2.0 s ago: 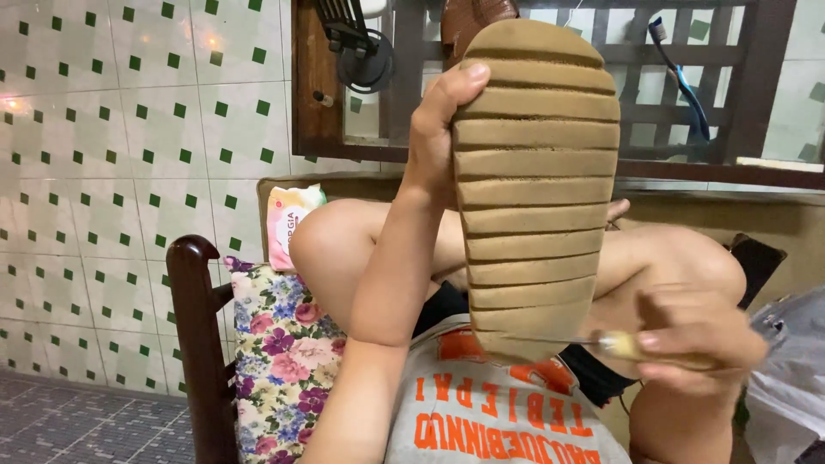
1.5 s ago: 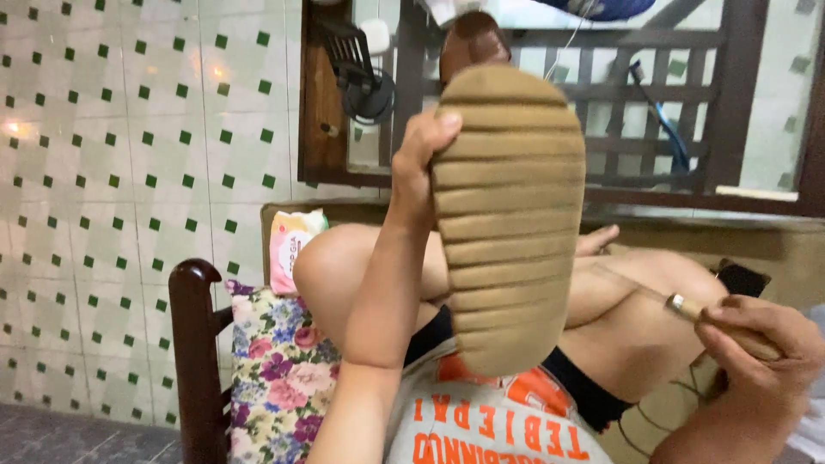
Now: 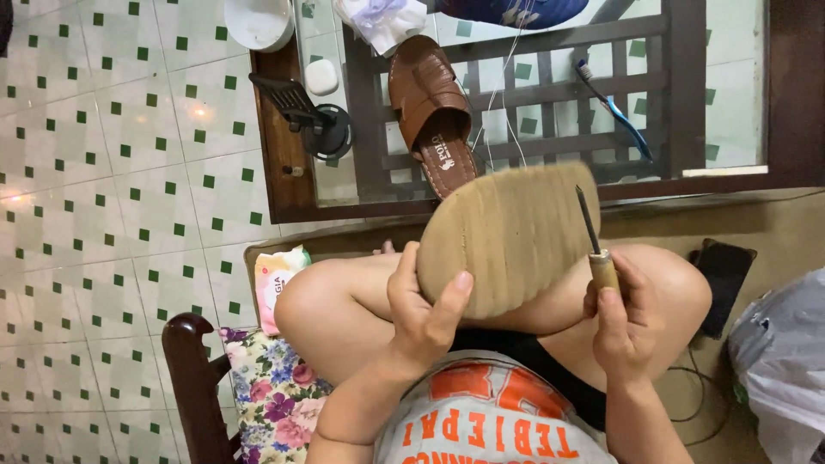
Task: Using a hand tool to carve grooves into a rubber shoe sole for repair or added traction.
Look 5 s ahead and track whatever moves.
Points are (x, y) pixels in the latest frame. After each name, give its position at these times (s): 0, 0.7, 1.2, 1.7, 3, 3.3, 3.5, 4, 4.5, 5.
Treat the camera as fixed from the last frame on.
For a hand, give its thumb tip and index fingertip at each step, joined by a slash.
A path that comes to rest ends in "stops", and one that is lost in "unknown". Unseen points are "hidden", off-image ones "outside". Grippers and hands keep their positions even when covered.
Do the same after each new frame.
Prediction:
sandal with tan grooved rubber sole: (508, 240) (499, 207) (506, 204) (504, 203) (512, 205) (509, 206) (514, 208) (514, 206) (508, 201) (510, 201)
wooden-handled carving tool: (601, 263) (513, 268) (493, 268) (501, 274) (506, 269) (507, 277) (501, 258) (502, 257) (499, 270) (497, 278)
left hand: (467, 267)/(445, 270) (455, 240)/(440, 261) (478, 239)/(455, 253) (479, 239)/(459, 248) (486, 242)/(464, 253) (478, 231)/(462, 241) (487, 243)/(465, 250) (483, 238)/(465, 249) (469, 226)/(456, 240) (465, 223)/(457, 234)
right hand: (610, 292)/(613, 253) (515, 300)/(529, 289) (488, 238)/(508, 223) (503, 308)/(519, 294) (509, 302)/(524, 289) (510, 313)/(529, 299) (505, 290)/(520, 278) (508, 293)/(525, 277) (507, 305)/(525, 289) (500, 313)/(520, 300)

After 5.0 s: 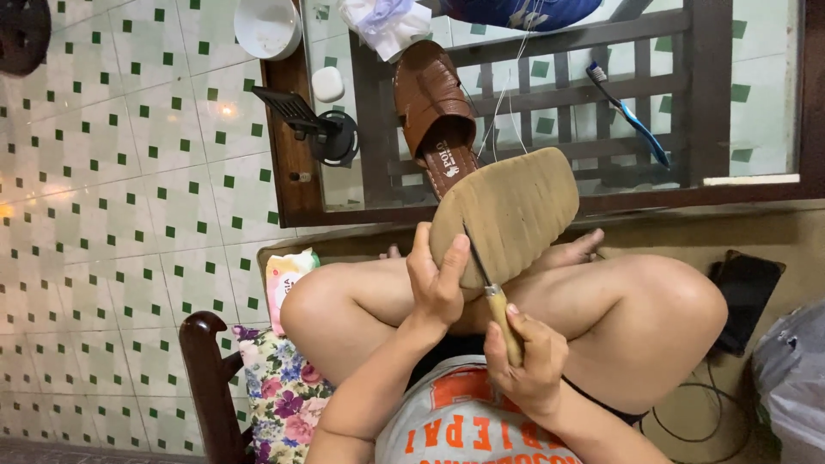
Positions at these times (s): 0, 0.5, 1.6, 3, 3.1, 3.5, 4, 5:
wooden-handled carving tool: (494, 293) (517, 321) (522, 357) (532, 254) (520, 242) (508, 239) (532, 328) (526, 305)
left hand: (458, 240)/(451, 248) (436, 216)/(438, 231) (427, 217)/(425, 242) (432, 227)/(425, 242) (431, 229)/(423, 244) (429, 226)/(432, 240) (424, 218)/(427, 233) (419, 222)/(417, 240)
right hand: (496, 329)/(516, 317) (524, 357)/(544, 342) (542, 388)/(552, 373) (544, 288)/(558, 274) (530, 276)/(545, 257) (515, 269)/(522, 255) (546, 352)/(550, 338) (540, 337)/(551, 322)

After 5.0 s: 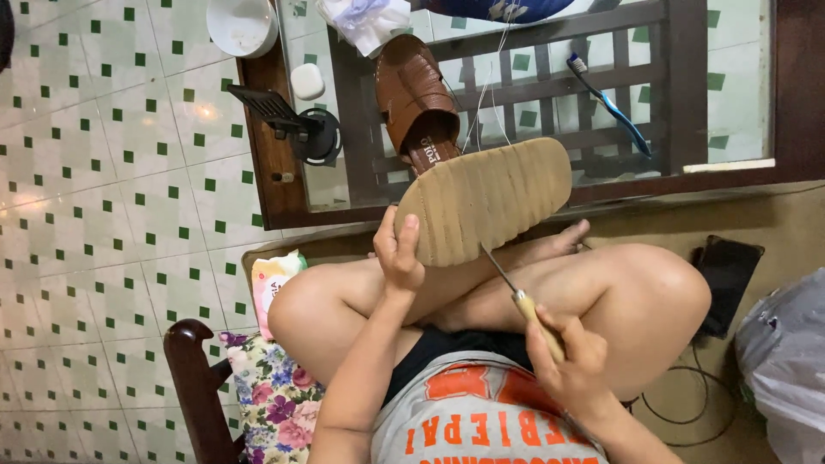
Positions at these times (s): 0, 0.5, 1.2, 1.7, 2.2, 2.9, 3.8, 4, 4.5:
sandal with tan grooved rubber sole: (483, 202) (488, 204) (486, 200) (489, 201) (486, 201) (499, 242) (489, 286) (464, 300) (446, 316)
wooden-handled carving tool: (520, 298) (537, 228) (537, 303) (543, 209) (542, 253) (734, 312) (648, 341) (659, 361) (540, 354)
left hand: (410, 218)/(408, 237) (417, 222)/(414, 241) (412, 216)/(417, 231) (416, 217)/(419, 234) (410, 216)/(411, 236) (384, 210)/(411, 203) (448, 270)/(425, 218) (437, 299)/(420, 226) (415, 330)/(386, 215)
right hand: (534, 329)/(544, 313) (548, 259)/(559, 246) (555, 326)/(558, 314) (555, 235)/(563, 221) (556, 280)/(561, 267) (749, 333)/(752, 335) (667, 362)/(677, 362) (734, 401)/(711, 371) (606, 358)/(579, 337)

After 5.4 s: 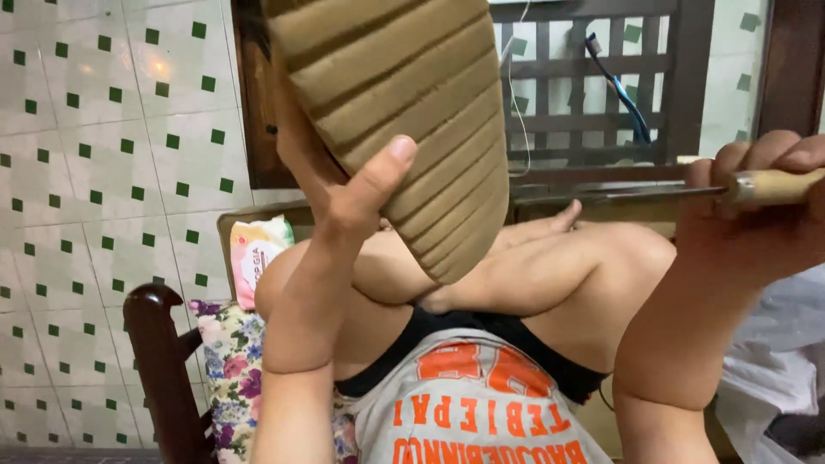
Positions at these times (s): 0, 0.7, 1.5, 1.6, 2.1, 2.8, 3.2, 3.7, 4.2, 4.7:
sandal with tan grooved rubber sole: (406, 103) outside (416, 0) (417, 2) (421, 0) (413, 12) (422, 7) (416, 59) (431, 57) (410, 3)
wooden-handled carving tool: (735, 191) (589, 80) (540, 119) (546, 118) (537, 127) (618, 57) (555, 105) (572, 145) (588, 183) (533, 128)
left hand: (401, 137)/(312, 30) outside (409, 19)/outside (411, 21)/outside (416, 22)/outside (397, 29)/outside (414, 31)/outside (402, 93)/(335, 41) (423, 85)/(350, 41) (408, 30)/outside
right hand: (817, 171)/(786, 166) (570, 106)/(576, 72) (490, 146)/(502, 127) (494, 145)/(506, 126) (483, 147)/(496, 126) (565, 53)/(587, 51) (500, 114)/(517, 103) (509, 212)/(513, 184) (501, 136)/(511, 130) (477, 146)/(492, 129)

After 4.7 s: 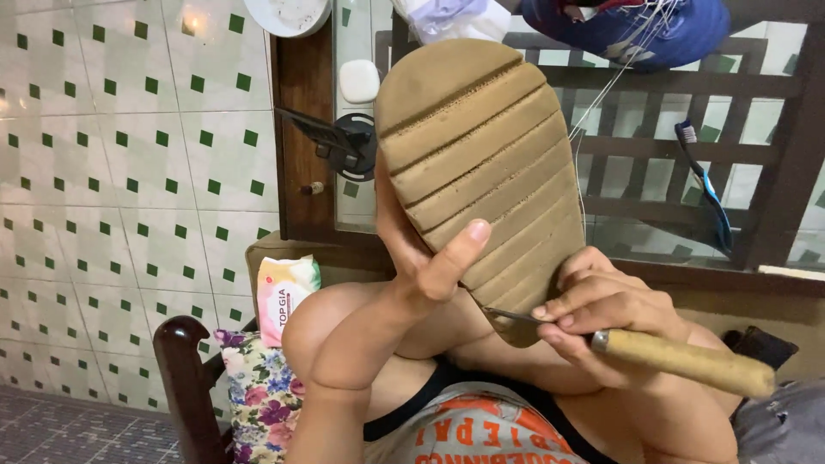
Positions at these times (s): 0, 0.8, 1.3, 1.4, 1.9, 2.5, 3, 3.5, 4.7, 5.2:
sandal with tan grooved rubber sole: (482, 188) (482, 195) (477, 195) (468, 195) (467, 185) (463, 185) (473, 188) (475, 193) (502, 206) (495, 210)
wooden-handled carving tool: (614, 343) (698, 348) (675, 322) (717, 290) (608, 387) (750, 302) (624, 345) (693, 351) (627, 344) (737, 331)
left hand: (476, 223)/(408, 126) (464, 224)/(407, 123) (454, 225)/(403, 129) (444, 222)/(397, 134) (448, 212)/(397, 125) (440, 216)/(398, 134) (454, 219)/(399, 125) (452, 222)/(400, 130) (487, 240)/(435, 133) (471, 242)/(413, 132)
right hand: (538, 330)/(562, 330) (624, 307)/(645, 319) (595, 305)/(615, 309) (639, 261)/(659, 273) (542, 368)/(556, 367) (679, 263)/(709, 282) (554, 327)/(575, 328) (624, 304)/(643, 323) (552, 316)/(575, 323) (668, 279)/(697, 295)

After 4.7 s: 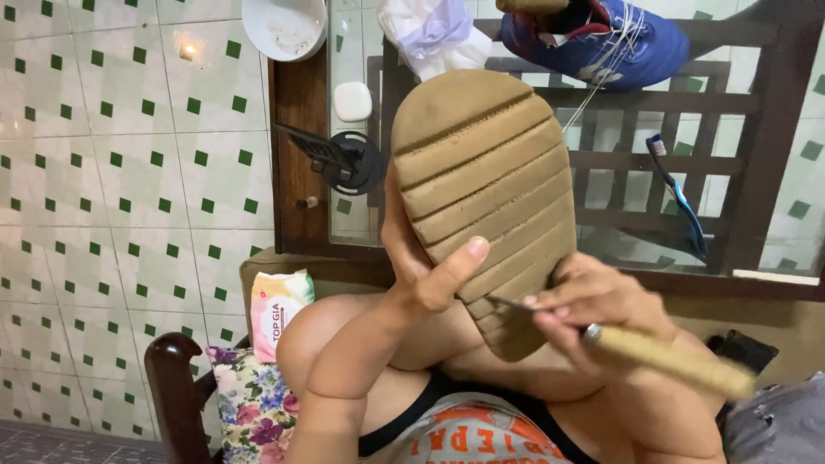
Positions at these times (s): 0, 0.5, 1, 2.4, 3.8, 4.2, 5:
sandal with tan grooved rubber sole: (486, 209) (479, 212) (500, 219) (508, 239) (540, 250) (532, 270) (540, 269)
wooden-handled carving tool: (606, 336) (704, 320) (623, 317) (723, 283) (597, 350) (734, 253) (666, 295)
left hand: (473, 239)/(424, 144) (458, 241)/(404, 144) (493, 250)/(429, 150) (469, 251)/(441, 195) (505, 255)/(509, 216) (487, 250)/(500, 197) (510, 251)/(516, 227)
right hand: (537, 314)/(558, 318) (641, 276)/(666, 289) (554, 297)/(575, 304) (662, 237)/(686, 258) (529, 320)/(553, 326) (667, 219)/(690, 230) (585, 275)/(607, 282)

